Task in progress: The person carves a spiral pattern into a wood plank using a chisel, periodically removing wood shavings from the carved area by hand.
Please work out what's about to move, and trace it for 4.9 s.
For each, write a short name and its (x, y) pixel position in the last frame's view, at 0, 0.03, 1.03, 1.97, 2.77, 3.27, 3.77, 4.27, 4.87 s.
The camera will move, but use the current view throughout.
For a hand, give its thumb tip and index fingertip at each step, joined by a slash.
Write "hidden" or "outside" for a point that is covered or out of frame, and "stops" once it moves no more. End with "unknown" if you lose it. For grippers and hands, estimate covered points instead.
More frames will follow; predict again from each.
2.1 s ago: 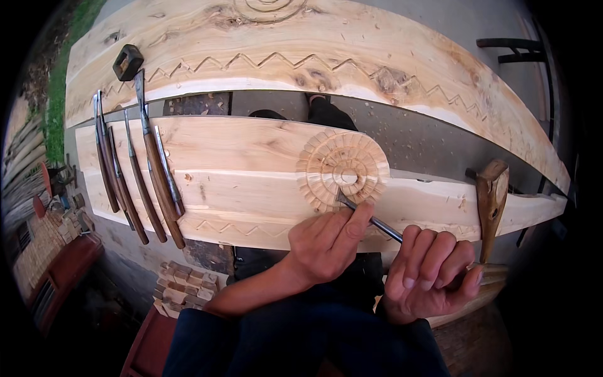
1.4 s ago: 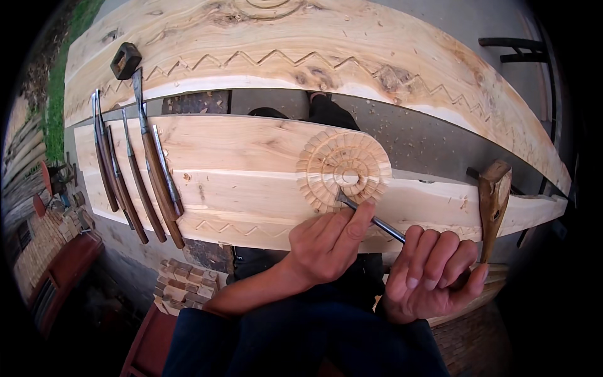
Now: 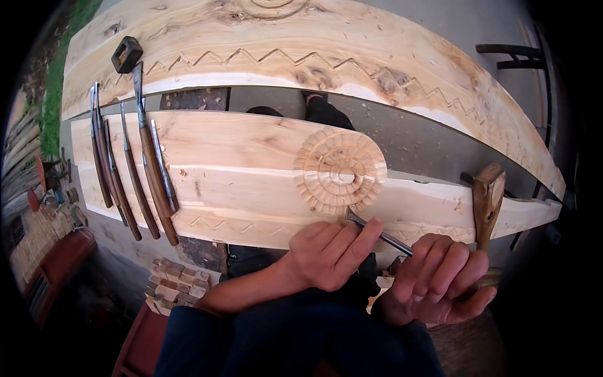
wood-handled carving chisel: (407, 250) (410, 249) (406, 222) (405, 220) (369, 270) (271, 224) (266, 228) (264, 226) (259, 223)
left hand: (362, 230)/(376, 217) (364, 232)/(378, 216) (349, 216)/(366, 188) (357, 210)/(367, 188) (335, 231)/(342, 211) (306, 204)/(308, 178) (305, 200)/(308, 174) (308, 198)/(312, 172) (306, 197)/(311, 170)
right hand: (493, 305)/(451, 294) (499, 298)/(455, 290) (504, 232)/(460, 249) (504, 228)/(461, 246) outside/(367, 262) (179, 280)/(215, 226) (181, 299)/(238, 249) (171, 277)/(236, 231) (163, 262)/(228, 226)

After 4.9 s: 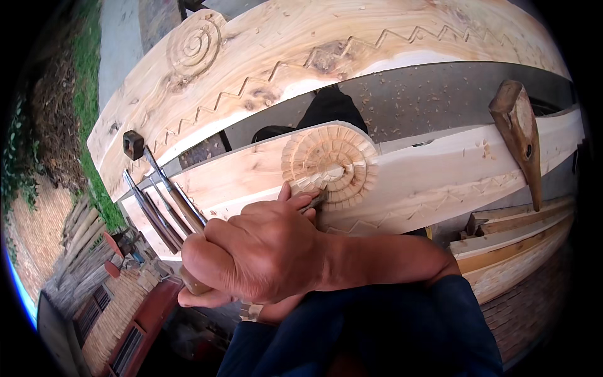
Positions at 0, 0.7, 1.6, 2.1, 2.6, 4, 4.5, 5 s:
wood-handled carving chisel: (261, 238) (262, 236) (270, 259) (267, 240) (261, 231) (408, 238) (396, 211) (405, 199)
left hand: (317, 198)/(306, 173) (319, 196)/(307, 172) (324, 212)/(308, 190) (330, 213)/(314, 192) (331, 214)/(316, 194) (383, 212)/(378, 187) (372, 204)/(366, 178) (381, 203)/(375, 177)
right hand: (190, 283)/(218, 251) (192, 290)/(223, 250) (203, 307)/(224, 278) (201, 295)/(230, 260) (197, 287)/(227, 251) (494, 375)/(467, 292) (530, 289)/(448, 245) (557, 242)/(466, 226)

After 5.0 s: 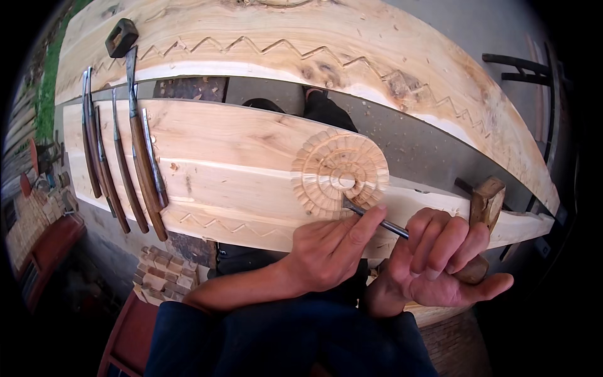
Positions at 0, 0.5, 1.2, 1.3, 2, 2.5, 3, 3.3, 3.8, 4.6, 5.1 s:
wood-handled carving chisel: (403, 233) (403, 230) (404, 217) (400, 220) (281, 262) (272, 248) (272, 249) (275, 248) (279, 241) (269, 246) (263, 236)
left hand: (361, 226)/(376, 203) (360, 224)/(374, 199) (361, 218)/(375, 192) (360, 217)/(373, 191) (326, 233)/(329, 198) (312, 218)/(308, 185) (308, 212)/(304, 184) (307, 209)/(303, 184) (305, 211)/(303, 192) (301, 207)/(302, 186) (300, 207)/(300, 181)
right hand: (511, 291)/(455, 267) (514, 280)/(455, 263) (517, 234)/(461, 237) (519, 251)/(455, 241) (181, 337)/(223, 285) (165, 309)/(223, 285) (165, 313)/(227, 287) (168, 315)/(233, 291) (173, 312)/(236, 283) (163, 307)/(219, 281) (154, 297)/(176, 253)

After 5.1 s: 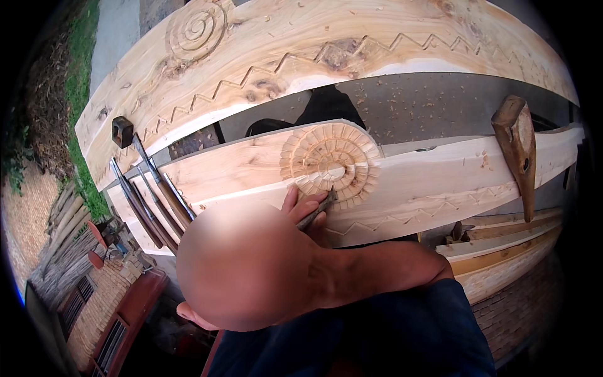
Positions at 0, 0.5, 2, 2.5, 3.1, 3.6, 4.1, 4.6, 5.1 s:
wood-handled carving chisel: (278, 243) (275, 237) (409, 186) (415, 189) (409, 191) (394, 219) (406, 207) (411, 210) (415, 205)
left hand: (313, 207)/(303, 184) (317, 217)/(301, 191) (382, 200)/(371, 170) (385, 201)/(373, 172) (383, 202)/(371, 173) (384, 213)/(364, 187) (392, 207)/(370, 180) (393, 211)/(374, 182) (396, 211)/(377, 183)
right hand: (198, 307)/(210, 271) (187, 303)/(192, 270) (545, 151)/(485, 190) (557, 169)/(490, 199) (553, 170)/(481, 199) (536, 260)/(465, 253) (538, 249)/(476, 235) (547, 239)/(480, 232) (548, 217)/(484, 231)

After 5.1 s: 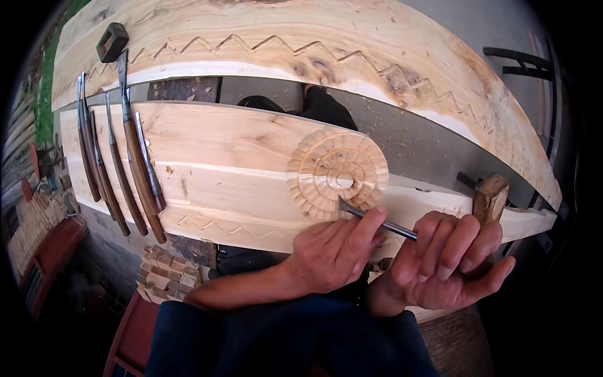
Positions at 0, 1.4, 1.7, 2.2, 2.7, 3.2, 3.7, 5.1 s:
wood-handled carving chisel: (410, 235) (430, 243) (430, 224) (428, 219) (421, 218) (415, 197) (422, 226) (416, 228)
left hand: (373, 233)/(375, 205) (387, 246)/(403, 204) (385, 245)/(392, 193) (388, 244)/(390, 191) (386, 242)/(386, 184) (388, 238)/(382, 176) (386, 244)/(389, 192) (382, 239)/(382, 196)
right hand: (517, 267)/(470, 268) (521, 310)/(490, 277) (544, 262)/(495, 243) (546, 257)/(494, 236) (540, 243)/(485, 237) (524, 160)/(479, 194) (534, 254)/(486, 252) (528, 243)/(479, 247)

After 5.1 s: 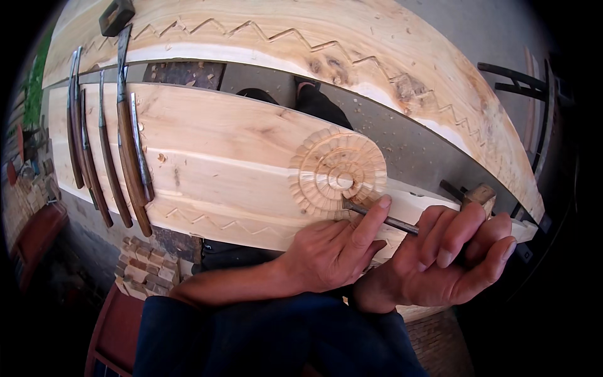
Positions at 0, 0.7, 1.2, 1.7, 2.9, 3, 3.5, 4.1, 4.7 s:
wood-handled carving chisel: (413, 230) (408, 237) (299, 249) (398, 294) (355, 271) (352, 268) (349, 261) (376, 251) (432, 214)
left hand: (373, 240)/(381, 198) (377, 240)/(379, 202) (335, 240)/(343, 212) (351, 258)/(372, 236) (358, 240)/(370, 220) (355, 235)/(364, 216) (353, 232)/(360, 209) (358, 232)/(363, 203) (377, 242)/(388, 218)
right hand: (518, 246)/(473, 249) (510, 282)/(467, 266) (204, 253)/(244, 271) (311, 299)/(345, 308) outside/(321, 334) outside/(319, 332) (281, 365)/(313, 325) outside/(359, 314) (548, 241)/(498, 239)

